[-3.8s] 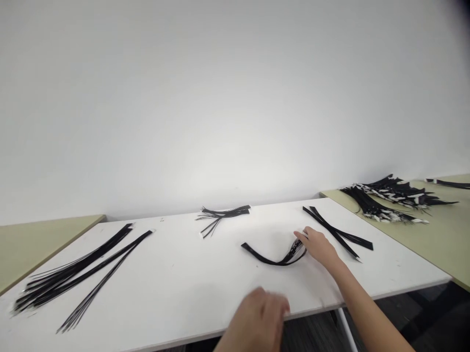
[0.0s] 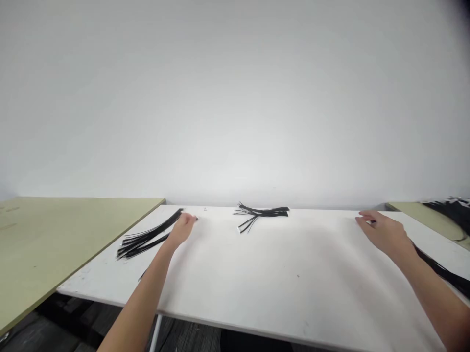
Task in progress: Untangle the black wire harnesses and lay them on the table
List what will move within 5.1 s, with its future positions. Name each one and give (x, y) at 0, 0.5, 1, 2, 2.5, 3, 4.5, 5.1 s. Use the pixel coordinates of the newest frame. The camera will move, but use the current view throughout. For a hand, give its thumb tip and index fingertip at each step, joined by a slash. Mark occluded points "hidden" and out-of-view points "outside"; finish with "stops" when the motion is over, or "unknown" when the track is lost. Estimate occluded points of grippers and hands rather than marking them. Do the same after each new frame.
black wire harness: (438, 269) (403, 244) stops
black wire harness with loose strands: (157, 242) (159, 243) (247, 229) (253, 235) (270, 251) (272, 268) (262, 254) (263, 254)
left hand: (199, 213)/(195, 219) (196, 216)/(194, 217) (238, 186)/(242, 190) (241, 205)/(245, 210) (266, 227)/(260, 236) (274, 234)/(271, 246) (259, 220)/(257, 232) (258, 221)/(258, 235)
right hand: (358, 219)/(359, 217) (287, 211)/(287, 215) (269, 230)/(267, 245) (295, 219)/(296, 214) (286, 217)/(286, 223) (268, 244)/(278, 251) (263, 259)/(262, 269) (259, 262)/(257, 271)

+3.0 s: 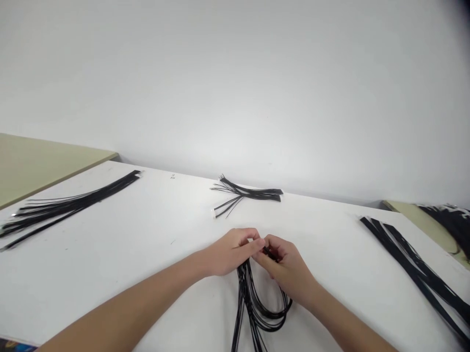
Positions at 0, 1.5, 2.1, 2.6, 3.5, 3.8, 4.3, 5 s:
black wire harness with loose strands: (253, 293) (242, 266) (243, 266) (246, 268) (250, 270) (251, 269) (254, 262) (253, 253)
left hand: (265, 240)/(256, 253) (246, 211)/(238, 228) (244, 213)/(240, 232) (244, 210)/(241, 230) (243, 209)/(242, 225) (244, 210)/(242, 227) (243, 208)/(241, 225) (242, 206)/(240, 224)
right hand: (253, 251)/(266, 262) (242, 279)/(238, 294) (234, 286)/(229, 295) (241, 290)/(246, 291) (248, 274)/(255, 271) (251, 258)/(253, 264) (264, 248)/(258, 247) (272, 248)/(268, 245)

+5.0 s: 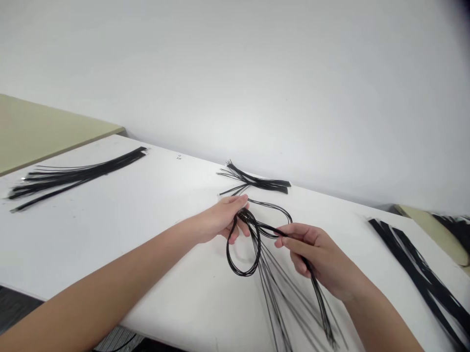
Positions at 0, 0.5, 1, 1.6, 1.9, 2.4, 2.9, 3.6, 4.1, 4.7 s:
black wire harness with loose strands: (258, 241) (257, 237) (262, 249) (261, 244) (262, 250) (263, 261) (262, 257) (261, 253) stops
left hand: (252, 192)/(246, 210) (245, 186)/(246, 203) (258, 206)/(258, 225) (253, 202)/(257, 222) (261, 208)/(265, 235) (260, 223)/(262, 251) (261, 224)/(263, 245) (258, 213)/(263, 236) (256, 213)/(258, 234) (259, 212)/(258, 234)
right hand: (280, 238)/(275, 235) (265, 253)/(273, 262) (303, 210)/(301, 220) (287, 222)/(295, 228) (269, 238)/(262, 239) (265, 244)/(270, 255) (262, 249)/(261, 256) (295, 225)/(292, 226) (332, 213)/(318, 202) (291, 228)/(292, 237)

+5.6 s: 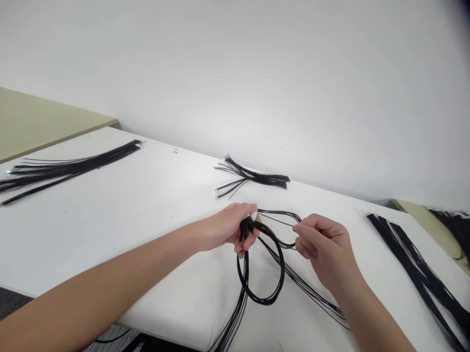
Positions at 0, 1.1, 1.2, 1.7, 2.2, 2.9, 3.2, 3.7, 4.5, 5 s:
black wire harness with loose strands: (261, 248) (262, 250) (261, 244) (264, 234) (265, 237) (269, 243) (270, 245) (271, 247) (266, 251) (263, 245)
left hand: (258, 208)/(257, 232) (260, 212)/(261, 237) (255, 208)/(259, 230) (246, 197)/(254, 212) (250, 199)/(257, 216) (255, 203)/(262, 226) (257, 204)/(263, 229) (257, 205)/(262, 228) (257, 213)/(260, 235) (255, 210)/(257, 229)
right hand: (294, 225)/(305, 241) (282, 227)/(282, 215) (285, 224)/(293, 213) (262, 240)/(262, 243) (265, 240)/(263, 249) (262, 241)/(258, 241) (259, 239)/(257, 248) (270, 234)/(265, 241) (292, 213)/(285, 218) (303, 223)/(290, 216)

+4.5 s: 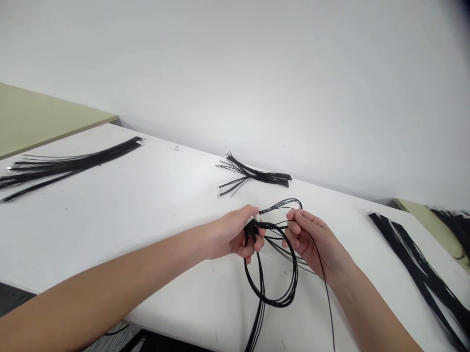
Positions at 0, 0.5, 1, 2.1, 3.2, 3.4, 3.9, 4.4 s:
black wire harness with loose strands: (269, 250) (266, 245) (266, 244) (267, 246) (266, 259) (267, 245) (272, 236) (276, 244)
left hand: (260, 212)/(263, 234) (257, 209)/(260, 229) (257, 211)/(259, 232) (263, 208)/(261, 235) (268, 223)/(261, 254) (259, 206)/(260, 230) (256, 197)/(264, 221) (260, 205)/(268, 232)
right hand: (296, 212)/(288, 217) (307, 223)/(294, 215) (343, 199)/(342, 193) (301, 231)/(313, 246) (277, 236)/(273, 238) (291, 225)/(294, 212) (289, 227)/(292, 220) (289, 227)/(292, 224)

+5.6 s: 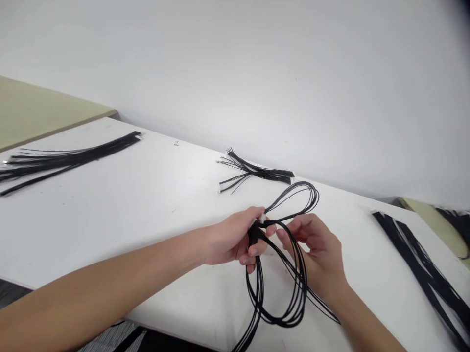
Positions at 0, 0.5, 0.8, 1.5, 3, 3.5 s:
black wire harness with loose strands: (275, 254) (272, 245) (273, 243) (273, 243) (274, 250) (274, 253)
left hand: (266, 211)/(270, 236) (265, 207)/(268, 228) (263, 204)/(267, 226) (265, 205)/(269, 226) (267, 214)/(265, 237) (268, 215)/(264, 239)
right hand: (278, 231)/(289, 232) (273, 238)/(277, 250) (278, 236)/(274, 235) (280, 238)/(277, 238) (369, 208)/(360, 192) (301, 228)/(302, 236)

